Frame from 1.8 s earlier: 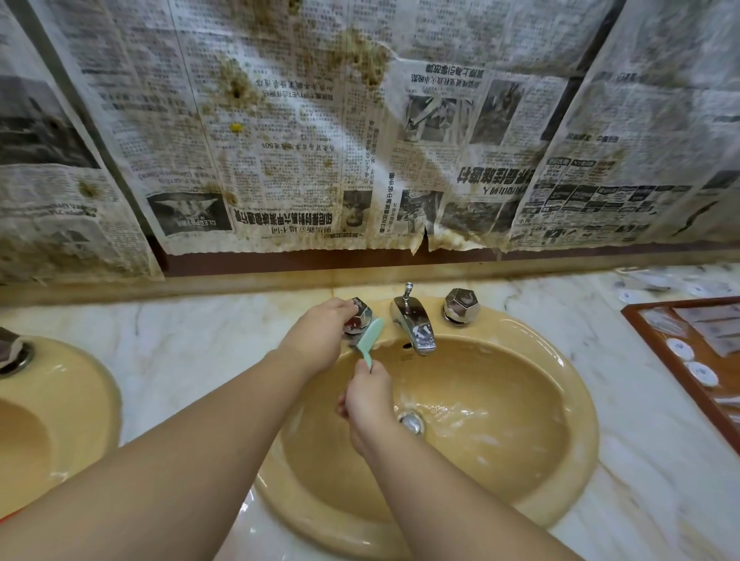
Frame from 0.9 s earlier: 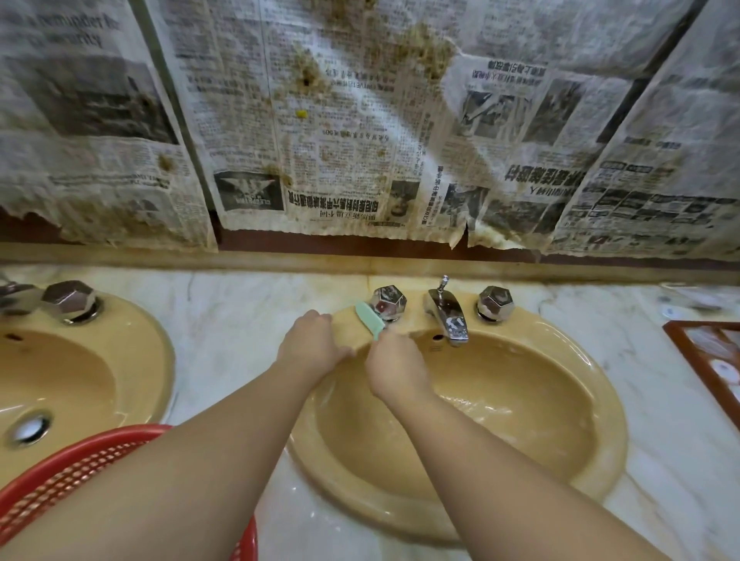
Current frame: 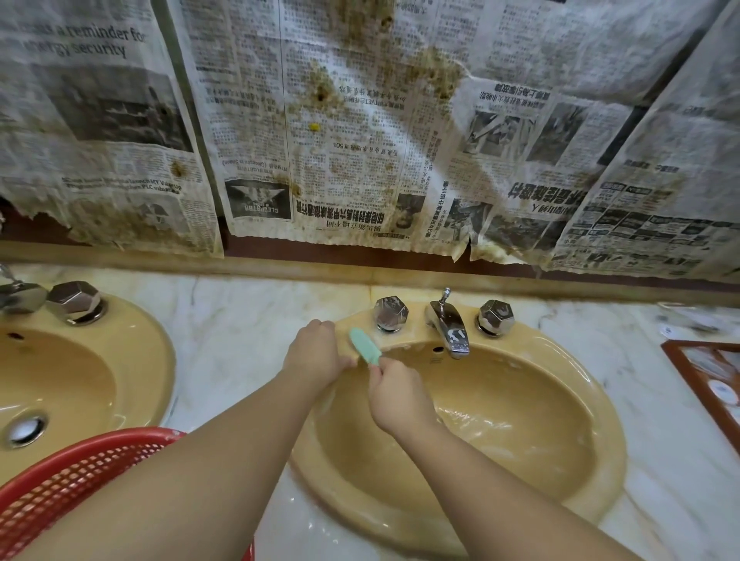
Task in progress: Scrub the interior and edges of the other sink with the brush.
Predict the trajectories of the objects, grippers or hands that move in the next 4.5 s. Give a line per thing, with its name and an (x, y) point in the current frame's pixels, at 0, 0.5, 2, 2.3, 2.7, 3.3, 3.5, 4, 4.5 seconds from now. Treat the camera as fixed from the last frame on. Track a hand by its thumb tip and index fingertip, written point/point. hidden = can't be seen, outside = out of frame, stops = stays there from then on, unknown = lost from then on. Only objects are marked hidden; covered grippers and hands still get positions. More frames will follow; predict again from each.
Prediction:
mint green scrub brush: (369, 352) (368, 336) (470, 329) (481, 329) (466, 320) (477, 350) (473, 321) (479, 318) (473, 328)
left hand: (356, 358)/(332, 332) (330, 349)/(333, 324) (390, 332)/(407, 303) (404, 329)/(413, 307) (451, 330)/(454, 322) (443, 331)/(454, 321) (444, 335)/(455, 322) (446, 338)/(454, 324) (438, 337)/(453, 325)
right hand: (373, 363)/(372, 378) (380, 339)/(379, 354) (488, 314)/(487, 324) (497, 322)/(524, 336) (482, 329)/(469, 340) (497, 361)/(485, 373) (490, 326)/(480, 340) (493, 334)/(486, 338) (483, 347)/(485, 358)

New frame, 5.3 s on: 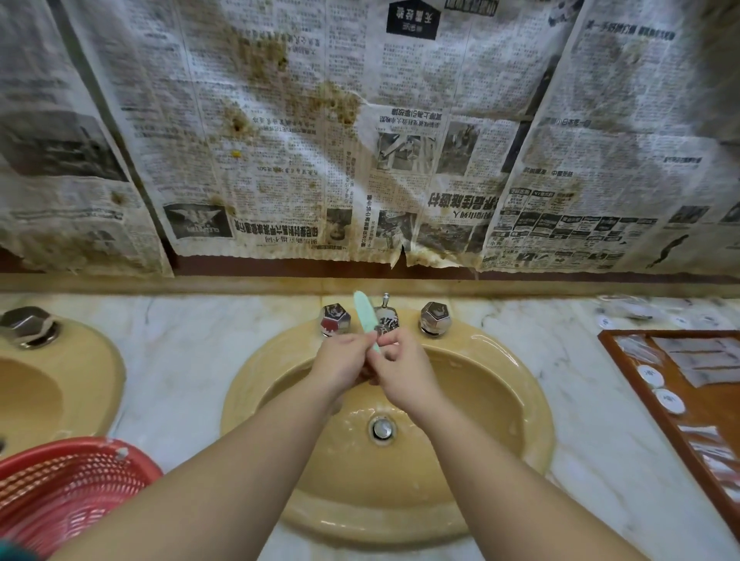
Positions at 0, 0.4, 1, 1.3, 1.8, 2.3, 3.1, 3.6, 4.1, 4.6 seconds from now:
mint green scrub brush: (369, 323) (361, 321) (361, 327) (363, 332) (364, 333) (365, 341) (418, 329) (417, 320) (452, 303) (439, 312)
left hand: (373, 337)/(383, 350) (351, 332)/(364, 342) (354, 332)/(359, 347) (351, 337)/(350, 355) (353, 337)/(352, 356) (357, 349)/(359, 369) (395, 345)/(397, 348) (401, 342)/(401, 336) (401, 341)/(401, 325) (402, 342)/(402, 326)
right hand: (370, 350)/(376, 348) (394, 364)/(390, 359) (392, 356)/(388, 342) (394, 355)/(388, 341) (397, 360)/(388, 341) (405, 356)/(388, 341) (425, 348)/(417, 354) (429, 326)/(422, 343) (467, 312)/(456, 329) (457, 324)/(451, 343)

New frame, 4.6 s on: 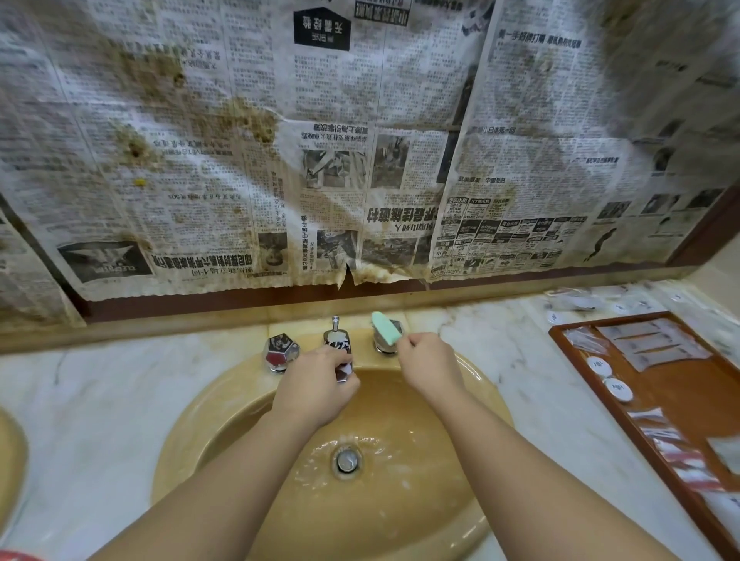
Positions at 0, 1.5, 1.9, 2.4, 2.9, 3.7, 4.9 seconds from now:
mint green scrub brush: (390, 332) (398, 354) (418, 345) (405, 375) (364, 340) (445, 355) (352, 424)
left hand: (353, 370)/(353, 352) (351, 370)/(351, 354) (351, 368)/(351, 349) (350, 370)/(350, 351) (350, 369)/(350, 350) (350, 369)/(351, 349) (350, 403)/(354, 409)
right hand: (409, 343)/(405, 364) (393, 371)/(379, 379) (439, 348)/(421, 365) (411, 385)/(406, 403) (369, 348)/(371, 358) (456, 366)/(451, 382) (355, 456)/(362, 460)

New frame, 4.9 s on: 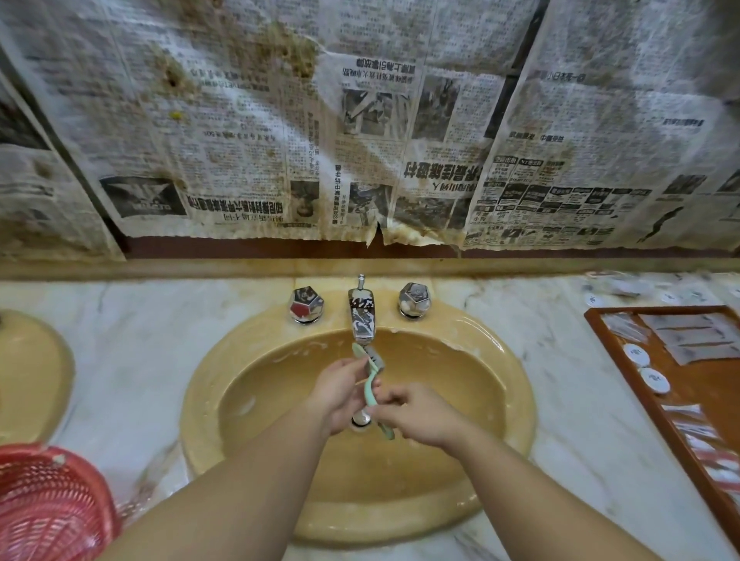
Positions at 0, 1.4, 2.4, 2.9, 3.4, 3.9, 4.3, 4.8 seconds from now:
mint green scrub brush: (370, 381) (349, 388) (347, 377) (355, 382) (370, 387) (371, 390) (371, 382) (371, 400)
left hand: (369, 360)/(373, 367) (359, 367)/(363, 368) (357, 357)/(363, 356) (355, 364)/(356, 357) (372, 358)/(363, 368) (358, 356)/(363, 359) (344, 355)/(360, 359) (339, 390)/(338, 398)
right hand: (370, 410)/(377, 414) (402, 316)/(409, 302) (361, 344)/(356, 348) (372, 350)/(363, 360) (378, 357)/(376, 370) (375, 375)/(369, 395) (365, 383)/(352, 389) (385, 404)/(378, 415)

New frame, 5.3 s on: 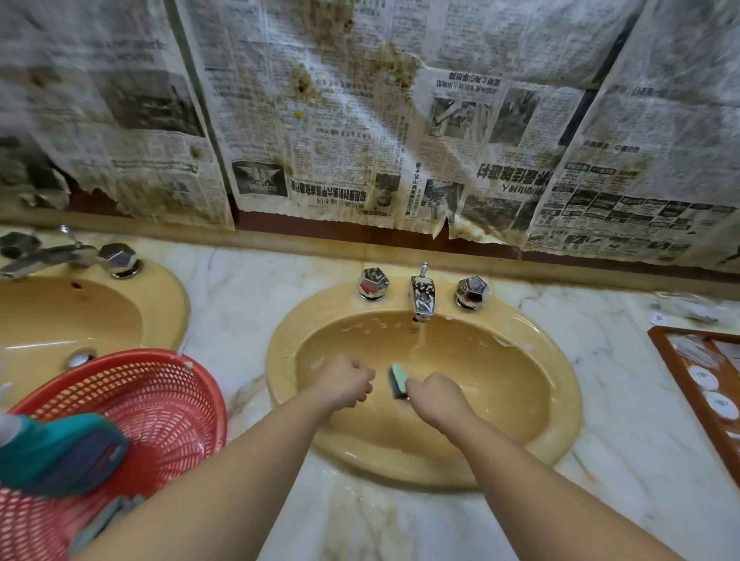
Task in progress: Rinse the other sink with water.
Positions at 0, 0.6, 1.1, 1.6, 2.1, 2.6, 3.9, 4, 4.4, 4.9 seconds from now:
mint green scrub brush: (401, 384) (215, 364) (181, 400) (147, 435) stops
left hand: (369, 370)/(370, 378) (209, 348)/(195, 349) (185, 409)/(151, 393) (352, 356)/(347, 346) (371, 361)/(383, 357) (366, 368)/(381, 345) (379, 431)/(379, 403) (355, 403)/(358, 362) (369, 424)/(371, 394) (421, 435)/(423, 447)
right hand: (414, 385)/(416, 403) (209, 393)/(211, 383) (267, 387)/(272, 396) (424, 351)/(413, 348) (420, 348)/(403, 345) (408, 341)/(387, 344) (413, 355)/(402, 362) (423, 341)/(411, 340) (412, 341)/(401, 342) (440, 392)/(440, 403)

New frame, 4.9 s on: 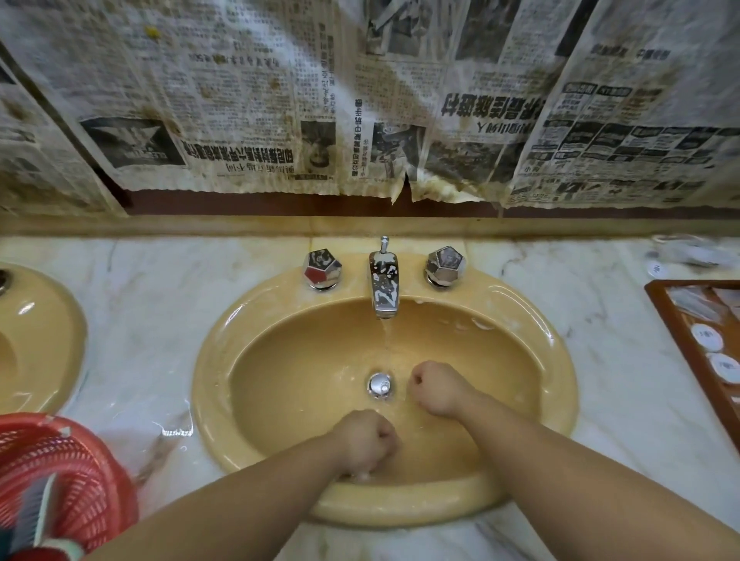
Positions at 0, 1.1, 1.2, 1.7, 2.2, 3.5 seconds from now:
left hand: (397, 442)/(400, 454) (367, 333)/(385, 332) (377, 320)/(392, 315) (377, 323)/(394, 319) (415, 327)/(434, 324) (370, 330)/(390, 327)
right hand: (416, 385)/(417, 398) (457, 420)/(465, 415) (439, 382)/(437, 377) (452, 416)/(433, 377) (433, 373)/(415, 348) (448, 421)/(442, 382)

